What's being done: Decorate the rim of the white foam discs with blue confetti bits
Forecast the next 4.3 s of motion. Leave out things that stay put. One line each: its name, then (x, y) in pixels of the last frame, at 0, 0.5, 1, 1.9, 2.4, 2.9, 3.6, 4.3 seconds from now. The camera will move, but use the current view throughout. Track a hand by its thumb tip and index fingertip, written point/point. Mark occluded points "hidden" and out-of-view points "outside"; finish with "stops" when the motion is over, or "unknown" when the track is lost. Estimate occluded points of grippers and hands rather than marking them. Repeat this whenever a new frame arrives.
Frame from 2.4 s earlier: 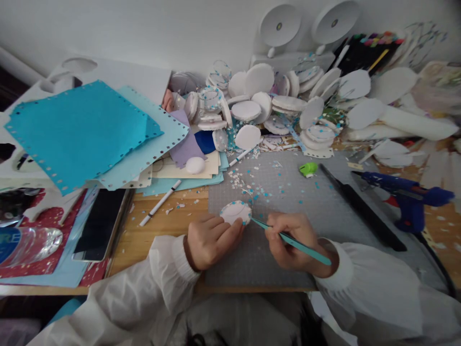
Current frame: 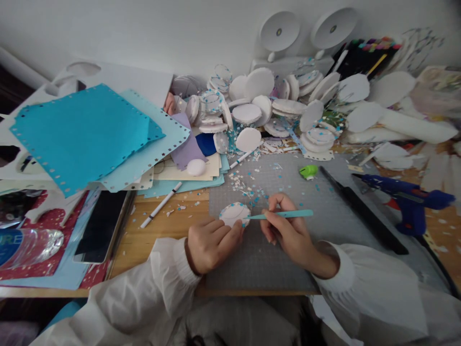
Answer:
white foam disc with confetti-trimmed rim: (235, 215) (227, 201) (230, 203) (240, 213) (240, 219) (241, 218) (239, 219) (242, 211)
teal tweezers: (280, 215) (291, 198) (315, 191) (282, 196) (279, 202) (277, 202) (275, 202) (283, 209)
left hand: (241, 231)/(243, 225) (238, 222)/(235, 213) (225, 214)/(218, 196) (240, 234)/(233, 188) (240, 239)/(238, 190) (242, 240)/(241, 197) (243, 246)/(240, 198) (239, 225)/(236, 213)
right hand: (266, 209)/(272, 212) (279, 191)/(281, 195) (307, 179)/(296, 193) (259, 207)/(261, 213) (255, 211)/(259, 216) (253, 211)/(257, 216) (255, 211)/(259, 215) (264, 201)/(264, 203)

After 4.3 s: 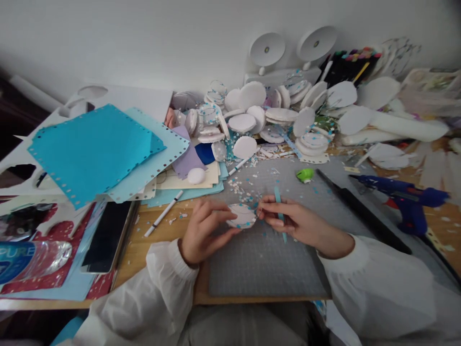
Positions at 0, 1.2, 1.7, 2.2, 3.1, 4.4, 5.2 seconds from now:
white foam disc with confetti-trimmed rim: (241, 216) (239, 202) (240, 195) (237, 197) (242, 219) (242, 225) (236, 234)
teal tweezers: (280, 212) (282, 209) (289, 205) (283, 208) (281, 207) (279, 202) (273, 211)
left hand: (239, 230)/(235, 218) (226, 215)/(230, 207) (224, 208)/(232, 223) (231, 210)/(229, 221) (236, 223)/(228, 230) (246, 251)/(243, 207) (253, 258)/(243, 205)
right hand: (261, 206)/(263, 208) (265, 201)/(266, 205) (266, 203)/(263, 208) (260, 209)/(257, 213) (258, 212)/(251, 210) (259, 202)/(254, 202) (253, 213)/(251, 214)

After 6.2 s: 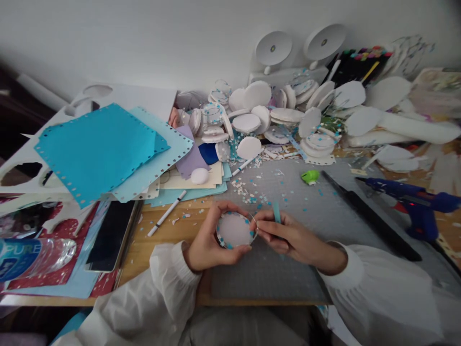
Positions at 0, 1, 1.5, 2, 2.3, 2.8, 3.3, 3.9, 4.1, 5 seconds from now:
white foam disc with confetti-trimmed rim: (234, 231) (237, 237) (237, 235) (239, 230) (236, 226) (232, 222) stops
teal tweezers: (277, 216) (273, 217) (272, 217) (279, 215) (287, 215) (281, 223) (277, 246) (294, 238) (290, 247) (288, 269)
left hand: (249, 251)/(239, 211) (251, 265)/(244, 212) (254, 266)/(244, 210) (244, 261)/(241, 201) (242, 253)/(238, 198) (239, 250)/(234, 196) (222, 225)/(224, 200) (215, 251)/(220, 273) (230, 276)/(221, 303) (244, 301)/(218, 312)
right hand: (257, 222)/(252, 230) (256, 227)/(256, 238) (253, 226)/(255, 235) (258, 219)/(256, 227) (269, 199)/(259, 209) (283, 198)/(270, 226) (265, 252)/(266, 249) (275, 236)/(288, 242) (271, 243)/(282, 251) (267, 255)/(271, 266)

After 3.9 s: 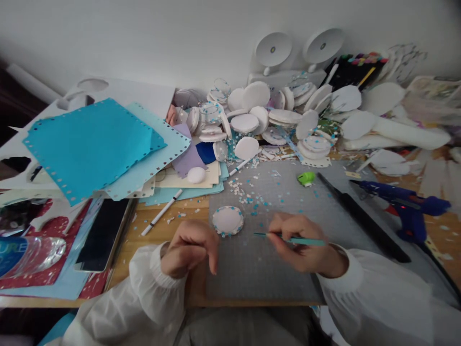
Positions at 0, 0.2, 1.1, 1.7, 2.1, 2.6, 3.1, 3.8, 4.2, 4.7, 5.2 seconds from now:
teal tweezers: (290, 239) (286, 248) (283, 270) (284, 246) (278, 265) (277, 259) (289, 218) (275, 226) stops
left hand: (210, 251)/(215, 273) (225, 277)/(215, 304) (238, 303)/(212, 314) (238, 302)/(215, 314) (238, 305)/(216, 314) (238, 305)/(217, 315) (254, 277)/(255, 291) (253, 249)/(252, 269) (252, 248)/(247, 271) stops
right hand: (271, 236)/(284, 243) (267, 244)/(277, 252) (263, 256)/(267, 267) (266, 243)/(279, 249) (262, 255)/(270, 265) (262, 252)/(264, 260) (280, 214)/(296, 217) (266, 224)/(279, 224) stops

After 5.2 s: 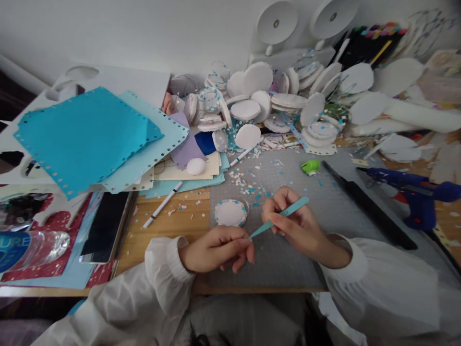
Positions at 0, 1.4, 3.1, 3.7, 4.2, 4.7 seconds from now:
white foam disc with confetti-trimmed rim: (230, 212) (254, 207) (227, 207) stops
teal tweezers: (279, 217) (323, 231) hidden (249, 297) (237, 297) (245, 267)
left hand: (254, 241)/(250, 264) (251, 235)/(244, 210) (236, 253)/(242, 253) (244, 261)/(253, 285) (239, 265)/(242, 287) (252, 245)/(250, 264)
right hand: (270, 213)/(283, 214) (313, 224)/(330, 232) unknown

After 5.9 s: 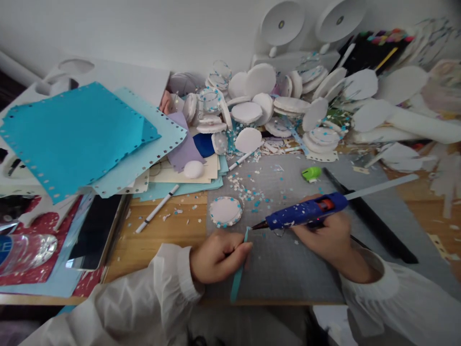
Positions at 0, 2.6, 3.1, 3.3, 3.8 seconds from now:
teal tweezers: (240, 264) (250, 306) (272, 302) (282, 275) (296, 241)
blue hot glue gun: (311, 211) (422, 212) stops
left hand: (254, 246)/(245, 273) (260, 268)/(256, 291) (267, 246)/(251, 277) (255, 243)/(249, 255) (229, 235)/(239, 197)
right hand: (291, 216)/(299, 221) (387, 265)/(412, 261) (268, 278)/(260, 282) (265, 244)/(270, 261) (276, 229)/(288, 234)

